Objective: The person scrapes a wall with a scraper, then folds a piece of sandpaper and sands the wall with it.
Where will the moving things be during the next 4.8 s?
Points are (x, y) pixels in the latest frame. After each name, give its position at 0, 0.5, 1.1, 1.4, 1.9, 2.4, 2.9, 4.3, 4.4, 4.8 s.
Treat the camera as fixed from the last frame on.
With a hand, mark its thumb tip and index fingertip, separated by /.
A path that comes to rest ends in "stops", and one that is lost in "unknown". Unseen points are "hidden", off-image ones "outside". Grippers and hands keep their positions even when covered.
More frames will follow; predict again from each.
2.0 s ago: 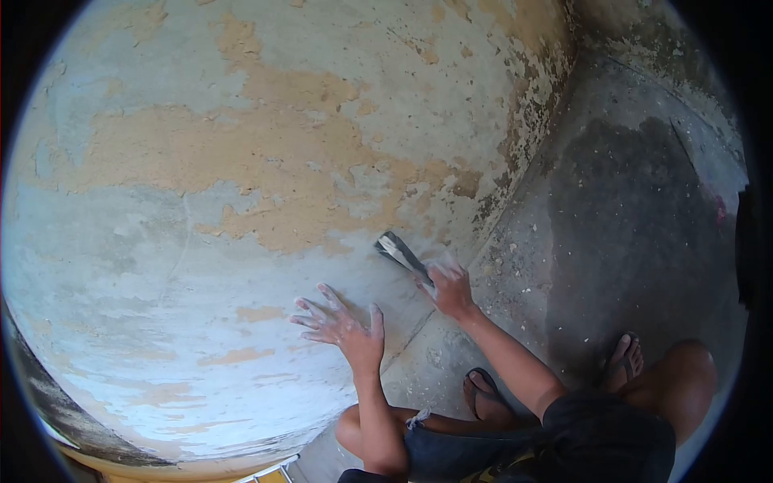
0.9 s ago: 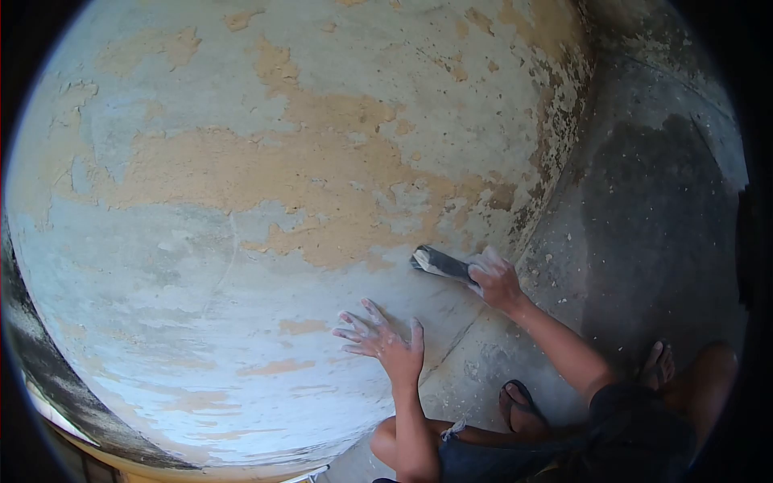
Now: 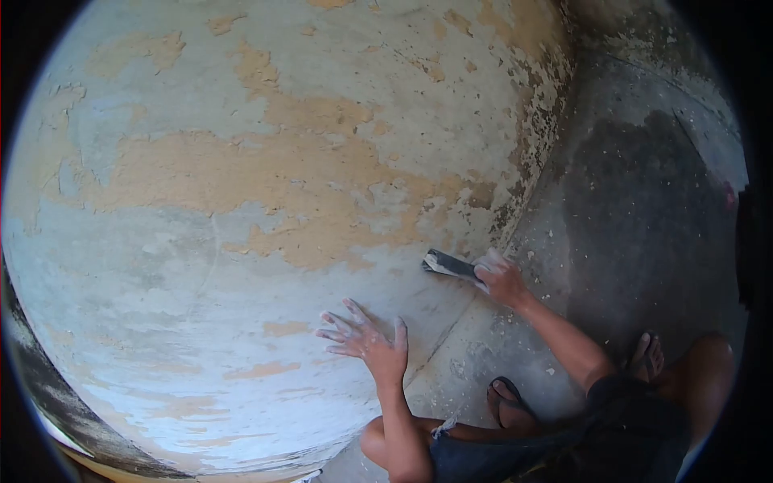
folded dark sandpaper: (452, 266) (418, 260) (438, 262) (429, 259) (434, 260) (404, 260) (457, 273) (440, 268) (450, 266) (461, 264)
right hand: (474, 282)/(477, 273) (450, 278)/(453, 268) (459, 281)/(469, 272) (451, 279)/(462, 270) (454, 279)/(460, 269) (431, 283)/(439, 270) (474, 287)/(477, 277) (464, 281)/(466, 272) (470, 278)/(472, 269) (479, 276)/(482, 267)

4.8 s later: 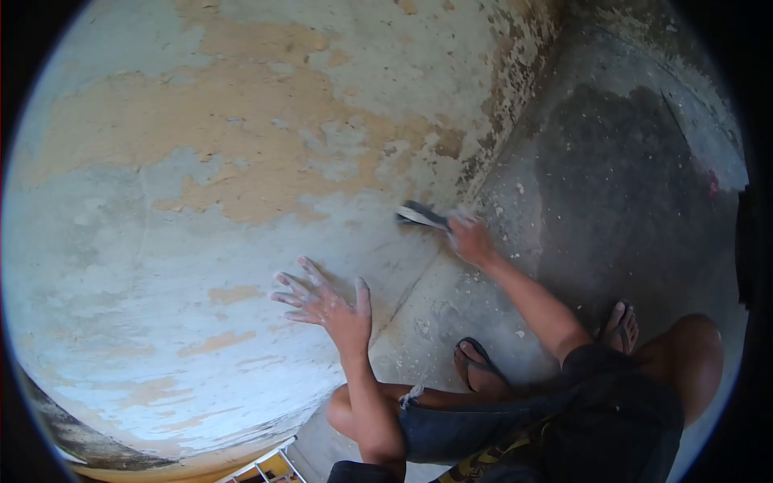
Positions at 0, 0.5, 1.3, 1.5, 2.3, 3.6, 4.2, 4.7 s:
folded dark sandpaper: (425, 217) (428, 217) (430, 213) (421, 209) (409, 224) (416, 203) (437, 209) (418, 211)
left hand: (361, 283)/(301, 260) (362, 285)/(302, 261) (363, 289)/(303, 274) (379, 285)/(323, 266) (344, 284)/(290, 275) (354, 279)/(300, 271) (348, 276)/(294, 270) (345, 281)/(285, 279)
right hand: (445, 231)/(448, 221) (452, 233)/(453, 222) (437, 229)/(445, 221) (428, 226)/(437, 218) (422, 243)/(427, 234) (438, 223)/(444, 216) (443, 223)/(449, 217) (431, 232)/(440, 226)

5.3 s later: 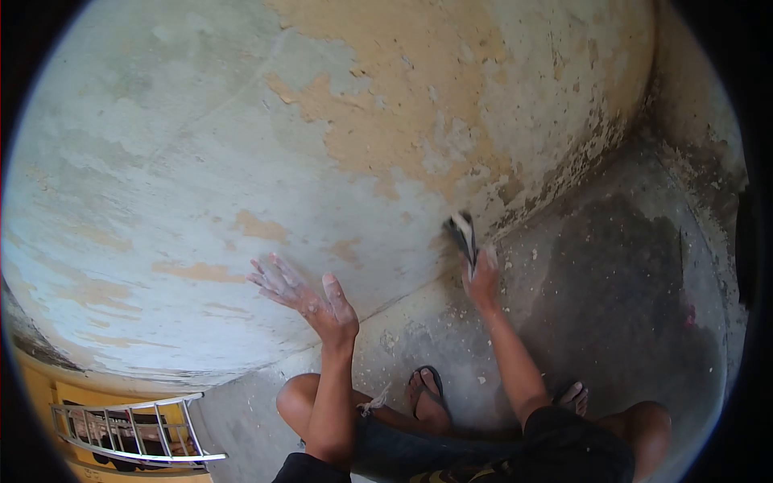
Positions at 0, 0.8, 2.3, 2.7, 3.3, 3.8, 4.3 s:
folded dark sandpaper: (465, 239) (468, 229) (461, 225) (460, 229) (438, 210) (450, 220) (454, 232)
left hand: (331, 274)/(270, 255) (354, 265)/(294, 241) (363, 264)/(308, 238) (389, 269)/(334, 236) (393, 264)/(342, 230) (393, 263)/(341, 231) (382, 262)/(328, 231)
right hand: (462, 256)/(473, 256) (468, 248)/(481, 247) (464, 246)/(475, 245) (460, 247)/(474, 248) (449, 239)/(462, 235) (458, 243)/(469, 241) (462, 253)/(470, 248)

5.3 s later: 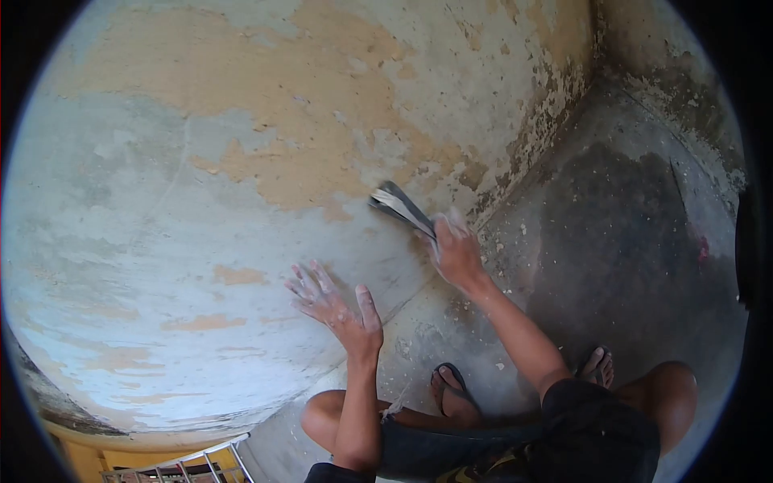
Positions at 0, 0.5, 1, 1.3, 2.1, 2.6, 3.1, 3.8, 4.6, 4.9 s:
folded dark sandpaper: (403, 209) (429, 226) (422, 221) (419, 233) (421, 229) (405, 216) (409, 216) (364, 203) (355, 198) (356, 186)
left hand: (364, 284)/(310, 264) (360, 281)/(304, 262) (361, 281)/(304, 262) (356, 278)/(301, 259) (344, 280)/(287, 266) (369, 279)/(313, 259) (366, 277)/(315, 255) (368, 280)/(316, 258) (362, 284)/(306, 263) unknown
right hand: (423, 236)/(434, 228) (440, 245)/(449, 237) (441, 246)/(448, 241) (433, 256)/(442, 248) (437, 251)/(446, 243) (429, 243)/(437, 234) (426, 240)/(438, 234) (393, 237)/(413, 231) (386, 234)/(404, 221) (382, 221)/(403, 212)

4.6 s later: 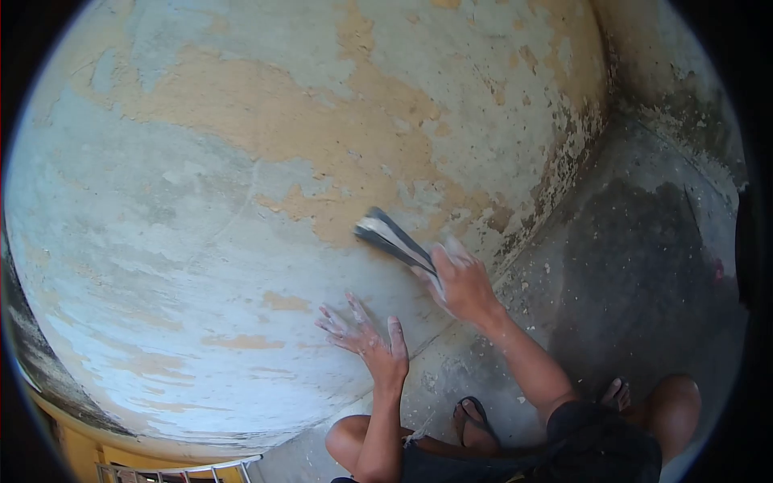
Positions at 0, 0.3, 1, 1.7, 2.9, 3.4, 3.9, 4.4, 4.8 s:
folded dark sandpaper: (394, 240) (395, 230) (365, 218) (350, 216) (345, 223) (349, 232) (307, 222) (357, 243) (376, 252)
right hand: (421, 273)/(437, 262) (418, 262)/(436, 254) (395, 252)/(413, 238) (382, 253)/(398, 235) (382, 261)/(398, 244) (379, 271)/(397, 257) (343, 257)/(361, 242) (391, 273)/(405, 259) (405, 278)/(421, 268)

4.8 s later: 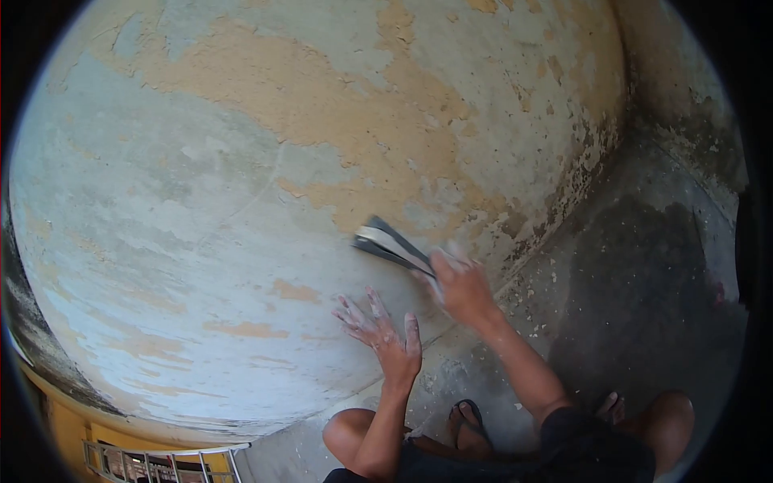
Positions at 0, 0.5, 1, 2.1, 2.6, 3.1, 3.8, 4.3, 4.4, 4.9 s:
folded dark sandpaper: (393, 248) (398, 259) (402, 260) (381, 235) (374, 244) (377, 247) (380, 251) (391, 248) (422, 259) (422, 257)
right hand: (420, 275)/(436, 266) (423, 286)/(435, 275) (422, 287)/(438, 279) (405, 266)/(425, 261) (400, 275)/(420, 267) (405, 279)/(423, 270) (409, 281)/(424, 273) (414, 278)/(433, 269) (442, 284)/(457, 277) (441, 282)/(455, 273)

